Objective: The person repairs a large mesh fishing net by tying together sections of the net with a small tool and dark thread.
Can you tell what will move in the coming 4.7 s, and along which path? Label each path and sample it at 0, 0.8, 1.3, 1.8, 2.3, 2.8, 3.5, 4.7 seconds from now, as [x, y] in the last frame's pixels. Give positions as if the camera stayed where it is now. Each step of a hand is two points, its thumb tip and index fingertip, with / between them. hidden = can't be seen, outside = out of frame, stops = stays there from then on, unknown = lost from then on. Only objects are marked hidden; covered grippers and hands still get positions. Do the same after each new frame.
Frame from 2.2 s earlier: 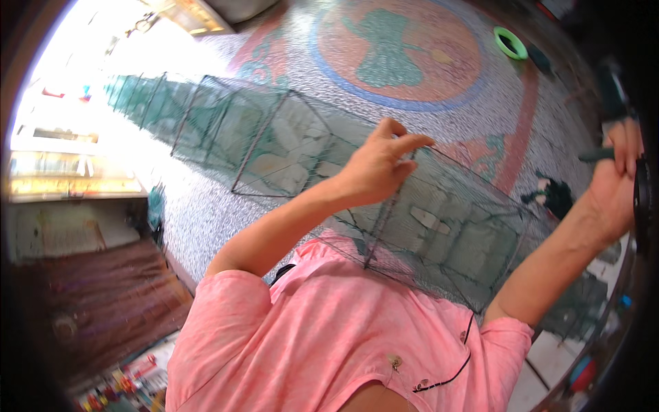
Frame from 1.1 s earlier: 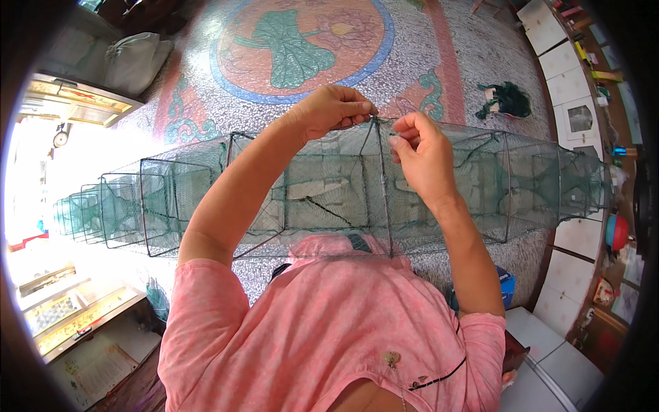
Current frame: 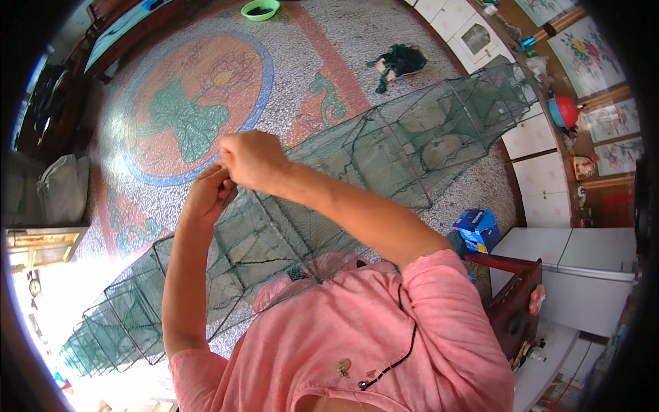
netting needle wound with dark green thread: hidden [296, 114] [292, 173] [265, 164] [252, 154] [311, 59] [302, 168] [241, 129]
left hand: [225, 166]/[228, 170] [229, 155]/[239, 162] [226, 153]/[234, 156] [246, 153]/[250, 159] [235, 149]/[240, 153] [261, 169]/[268, 164] [253, 137]/[256, 142] [249, 141]/[255, 142]
right hand: [214, 157]/[225, 155] [268, 123]/[269, 129] [283, 176]/[284, 168] [265, 169]/[267, 162] [231, 161]/[240, 153] outside [295, 172]/[295, 164] [227, 94]/[227, 98]

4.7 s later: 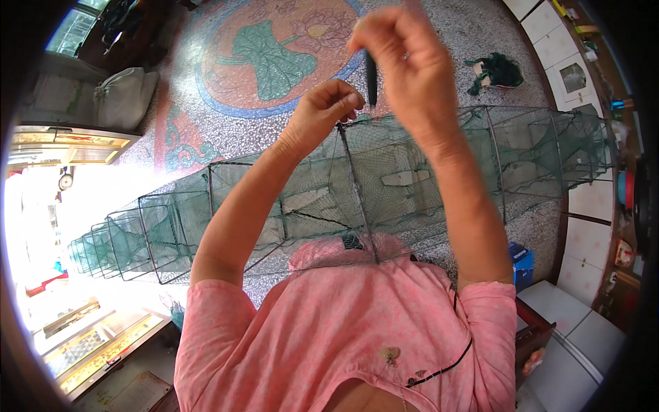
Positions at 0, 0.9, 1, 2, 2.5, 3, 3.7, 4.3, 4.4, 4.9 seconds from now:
netting needle wound with dark green thread: [371, 74] [410, 141] [412, 142] [385, 116] [514, 128] [462, 127] [418, 139] [406, 109] [405, 110] [421, 58]
left hand: [355, 94]/[360, 97] [373, 94]/[373, 99] [372, 93]/[372, 99] [362, 85]/[365, 91] [385, 112]/[381, 115] [389, 92]/[388, 99] [382, 96]/[382, 101] [386, 91]/[382, 95] [381, 86]/[380, 93] [391, 99]/[395, 91]
right hand: [369, 32]/[364, 37] [400, 139]/[402, 132] [399, 139]/[403, 132] [379, 88]/[386, 91] [491, 111]/[489, 111] [467, 129]/[464, 115] [410, 135]/[413, 125] [390, 110]/[398, 107] [387, 110]/[396, 106] outside

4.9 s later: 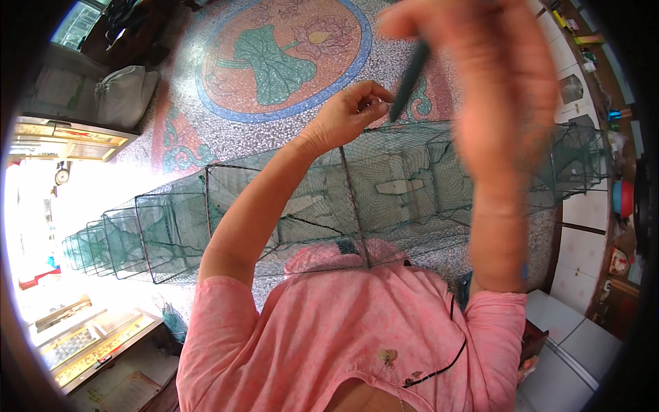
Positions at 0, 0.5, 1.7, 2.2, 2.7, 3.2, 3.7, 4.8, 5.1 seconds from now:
netting needle wound with dark green thread: [411, 75] [591, 123] [399, 117] [413, 129] [427, 141] [440, 153] [412, 124] [584, 122] [574, 143]
left hand: [385, 109]/[389, 101] [400, 108]/[400, 109] [393, 105]/[390, 107] [395, 99]/[398, 101] [410, 114]/[410, 119] [398, 88]/[398, 95] [406, 107]/[401, 116] [419, 119]/[420, 115] [425, 108]/[421, 112]

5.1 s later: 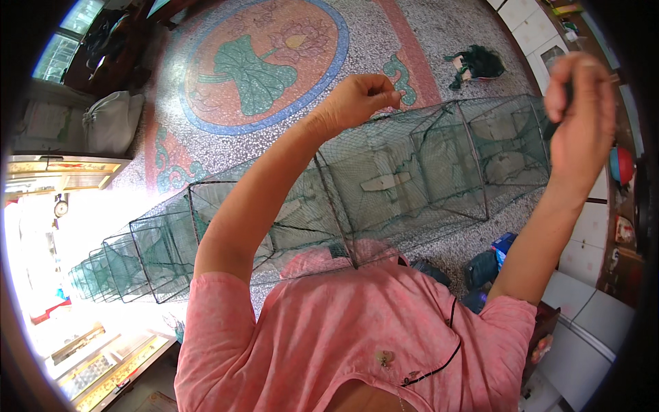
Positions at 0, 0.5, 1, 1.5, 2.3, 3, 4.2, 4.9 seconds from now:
netting needle wound with dark green thread: [559, 113] [425, 141] [407, 125] [405, 131] [535, 124] hidden [459, 157] [462, 155]
left hand: [400, 98]/[396, 104] [382, 81]/[384, 88] [386, 96]/[388, 104] [385, 82]/[386, 88] [402, 99]/[402, 102] [404, 108]/[401, 108] [402, 109]/[396, 92] [393, 111]/[396, 96]
right hand: [575, 68]/[559, 63] [419, 140]/[418, 132] [400, 127]/[409, 121] [390, 104]/[395, 99] [547, 74]/[540, 67] [436, 127]/[430, 114] [419, 131]/[420, 122] [418, 129]/[421, 126]

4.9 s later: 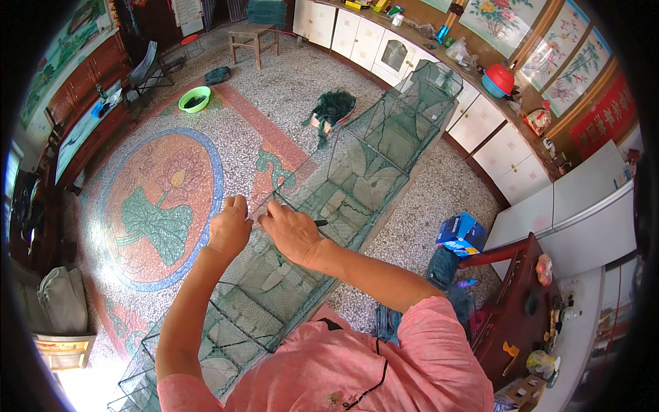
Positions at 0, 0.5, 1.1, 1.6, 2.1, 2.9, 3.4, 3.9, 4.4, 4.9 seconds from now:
netting needle wound with dark green thread: [314, 222] [313, 214] [274, 228] [247, 223] [216, 202] [279, 225] [257, 221] [266, 228] [277, 157] [281, 216]
left hand: [247, 224]/[241, 212] [251, 221]/[251, 220] [250, 220]/[251, 223] [239, 217]/[237, 213] [236, 219]/[241, 214] [239, 205]/[244, 210] [246, 210]/[251, 213] [237, 203]/[242, 208] [260, 217]/[261, 212] [250, 192]/[253, 198]
right hand: [268, 228]/[268, 224] [255, 210]/[261, 204] [268, 230]/[263, 226] [250, 227]/[250, 223] [209, 168]/[211, 171] [276, 227]/[272, 221] [264, 225]/[259, 217] [246, 214]/[252, 210] [270, 100]/[265, 109] [276, 222]/[275, 214]

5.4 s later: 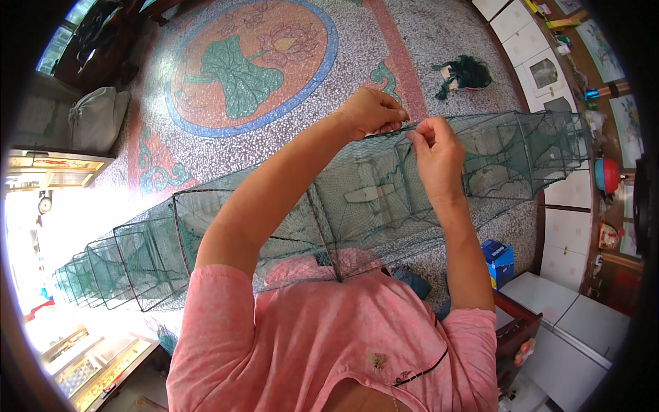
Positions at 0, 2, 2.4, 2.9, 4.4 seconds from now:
netting needle wound with dark green thread: [411, 128] [435, 150] [420, 126] [431, 150] [441, 148]
left hand: [405, 113]/[402, 120] [410, 91]/[409, 100] [413, 109]/[410, 114] [411, 91]/[409, 96] [418, 93]/[418, 99]
right hand: [412, 136]/[421, 130] [434, 151]/[434, 142] [424, 134]/[426, 119] [419, 111]/[423, 111] [441, 152]/[444, 139]

